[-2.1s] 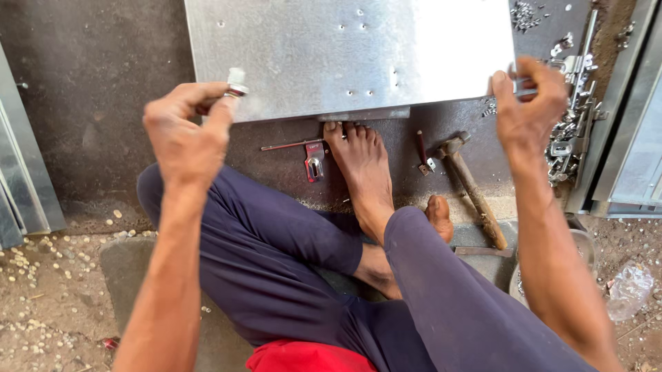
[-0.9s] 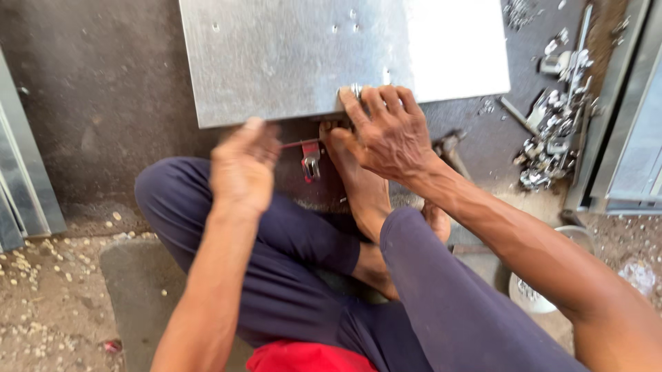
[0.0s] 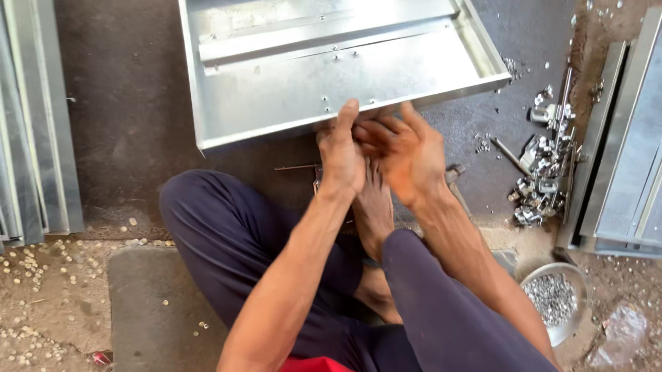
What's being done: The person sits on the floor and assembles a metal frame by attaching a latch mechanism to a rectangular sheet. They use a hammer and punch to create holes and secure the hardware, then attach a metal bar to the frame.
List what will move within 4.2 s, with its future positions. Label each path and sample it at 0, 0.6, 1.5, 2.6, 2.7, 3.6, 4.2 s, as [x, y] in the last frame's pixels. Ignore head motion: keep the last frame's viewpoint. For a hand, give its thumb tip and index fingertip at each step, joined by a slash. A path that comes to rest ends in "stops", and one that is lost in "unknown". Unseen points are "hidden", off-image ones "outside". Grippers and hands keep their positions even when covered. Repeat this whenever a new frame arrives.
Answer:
rectangular sheet-metal panel: [336, 57] [342, 22] [324, 85] [320, 97] [321, 99] [316, 87] [363, 78]
wooden-handled hammer: [457, 186] [457, 186] [457, 186] [376, 143] [383, 139] [394, 146] [462, 85]
gray metal anvil block: hidden [368, 103] hidden [366, 120] stops
left hand: [351, 110]/[348, 101] [341, 35]/[345, 38] [341, 130]/[344, 129] [335, 128]/[340, 122] [334, 124]/[339, 120] [333, 128]/[330, 117] [360, 114]/[364, 115]
right hand: [405, 112]/[379, 117] [354, 68]/[387, 60] [419, 106]/[422, 105] [342, 185]/[322, 162] [339, 190]/[320, 166] [369, 186]/[374, 180] [421, 114]/[444, 115]

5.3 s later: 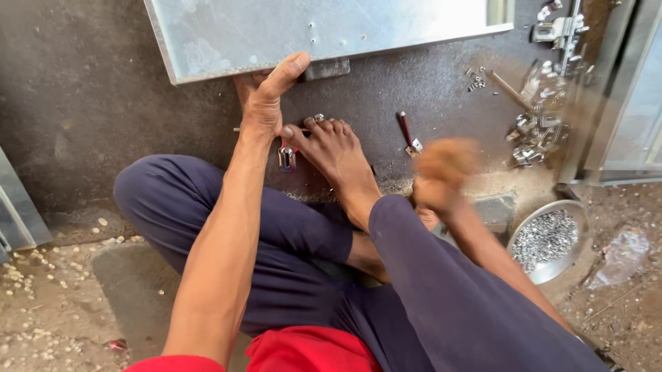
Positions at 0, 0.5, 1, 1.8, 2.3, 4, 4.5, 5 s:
rectangular sheet-metal panel: [326, 27] [323, 9] outside outside outside hidden outside outside
wooden-handled hammer: [486, 139] [422, 131] [461, 160] stops
small metal latch staple: [414, 149] [414, 149] [407, 138] [397, 120] [400, 111] [391, 74] hidden hidden
left hand: [299, 70]/[291, 52] [295, 68]/[293, 61] [415, 164]/[422, 162] [392, 128]/[390, 108] [394, 120]/[396, 114] unknown
right hand: [452, 153]/[443, 164] [426, 169]/[426, 171] [486, 148]/[489, 140] [505, 97]/[506, 94] [462, 104]/[461, 104] [401, 82]/[402, 64] outside outside

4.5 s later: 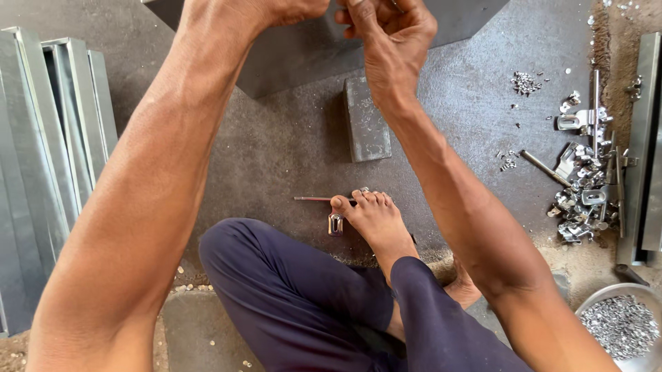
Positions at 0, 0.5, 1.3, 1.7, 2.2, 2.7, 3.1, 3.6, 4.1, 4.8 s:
rectangular sheet-metal panel: [316, 36] [356, 30] [348, 76] [345, 99] [339, 109] [344, 113] [352, 113] [349, 106] [337, 100] [361, 73]
wooden-handled hammer: [477, 213] [477, 213] [477, 213] [477, 213] [465, 215] [393, 148] [425, 144] [473, 169] [457, 185] [442, 170]
left hand: [295, 26]/[301, 7] [343, 77]/[354, 54] [337, 113]/[339, 113] [347, 162]/[350, 158] [341, 164]/[332, 149] [338, 157]/[329, 144] [341, 160]/[327, 144] [340, 160]/[329, 148] [334, 141]/[334, 142] [331, 107]/[330, 112]
right hand: outside [391, 67]/[384, 57] [383, 107]/[383, 107] [395, 154]/[405, 155] [369, 177]/[368, 161] [402, 192]/[413, 207] [370, 176]/[366, 157] [367, 179]/[359, 160] [475, 217]/[489, 208] [344, 153]/[349, 125]

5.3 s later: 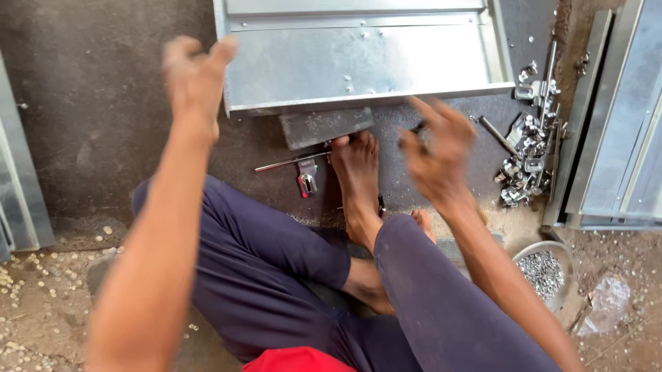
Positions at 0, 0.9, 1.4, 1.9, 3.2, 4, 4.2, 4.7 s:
rectangular sheet-metal panel: [360, 43] [366, 66] [361, 37] [361, 19] outside [385, 70] stops
wooden-handled hammer: [424, 132] [383, 130] [516, 171] [447, 164] [461, 177] stops
sliding latch bolt with red hasp: [305, 168] [305, 168] [305, 168] [305, 168] [300, 162] [352, 122] [345, 129] [362, 105]
left hand: [235, 46]/[218, 46] [282, 83]/[257, 68] [281, 86]/[254, 69] [273, 78]/[231, 45] [324, 163]/[332, 148] [377, 126]/[390, 115] [377, 130]/[377, 118] [396, 109]/[397, 105]
right hand: [404, 138]/[420, 109] [372, 163]/[378, 162] [343, 145]/[354, 137] [408, 168]/[414, 160] [463, 66]/[454, 74] [497, 77]/[503, 66] [489, 72]/[493, 68] [486, 49]/[487, 48]

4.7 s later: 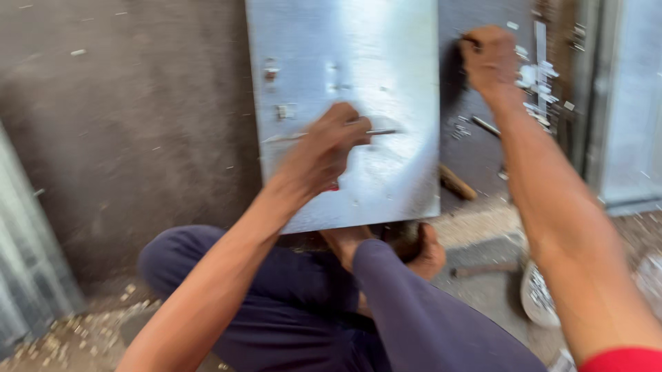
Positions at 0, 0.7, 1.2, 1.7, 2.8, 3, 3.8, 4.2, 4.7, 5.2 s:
rectangular sheet-metal panel: [346, 103] [346, 103] [346, 103] [346, 103] [346, 103] [346, 103] [346, 101] [500, 34] [315, 89] [301, 80]
sliding latch bolt with red hasp: [333, 139] [317, 81] [316, 78] [313, 77] [316, 76] [316, 73] [309, 83] [337, 124] [369, 172] [356, 160]
left hand: [366, 140]/[367, 136] [345, 73]/[348, 74] [337, 81]/[334, 69] [334, 80]/[337, 68] [333, 75]/[340, 72] [331, 76]/[339, 69] [287, 135]/[282, 78] [494, 145]/outside [318, 217]/[332, 194] [268, 127]/[282, 107]
right hand: [467, 41]/[468, 39] [482, 45]/[478, 48] [344, 59]/[342, 53] [352, 48]/[348, 38] [352, 81]/[373, 57] [353, 79]/[372, 57] [343, 87]/[342, 67] [520, 34]/[528, 1] [375, 132]/[348, 123] [361, 123]/[333, 116]

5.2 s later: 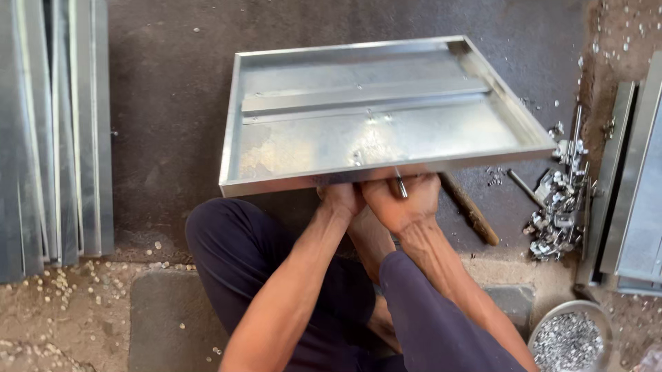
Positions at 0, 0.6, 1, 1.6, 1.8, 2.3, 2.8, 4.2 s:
rectangular sheet-metal panel: [372, 109] [350, 68] [345, 89] [342, 114] [341, 116] [348, 115] [351, 110] [393, 123]
wooden-handled hammer: [468, 209] [468, 209] [470, 225] [475, 253] [444, 187] [410, 147] [579, 222] [498, 126]
sliding latch bolt with red hasp: [400, 186] [363, 131] [363, 182] [368, 210] [368, 206] [370, 199] [370, 196] [402, 192]
left hand: [330, 140]/[345, 127] [315, 85]/[335, 77] [320, 126]/[338, 119] [327, 155]/[343, 150] [329, 149]/[345, 144] [331, 141]/[347, 137] [331, 142]/[347, 138] [377, 197]/[380, 146]
right hand: [417, 154]/[394, 142] [358, 150]/[379, 135] [415, 157]/[422, 152] [486, 291]/[489, 269] [460, 250]/[455, 240] [436, 199]/[436, 220] [450, 209]/[444, 227] [459, 178]/[487, 174]

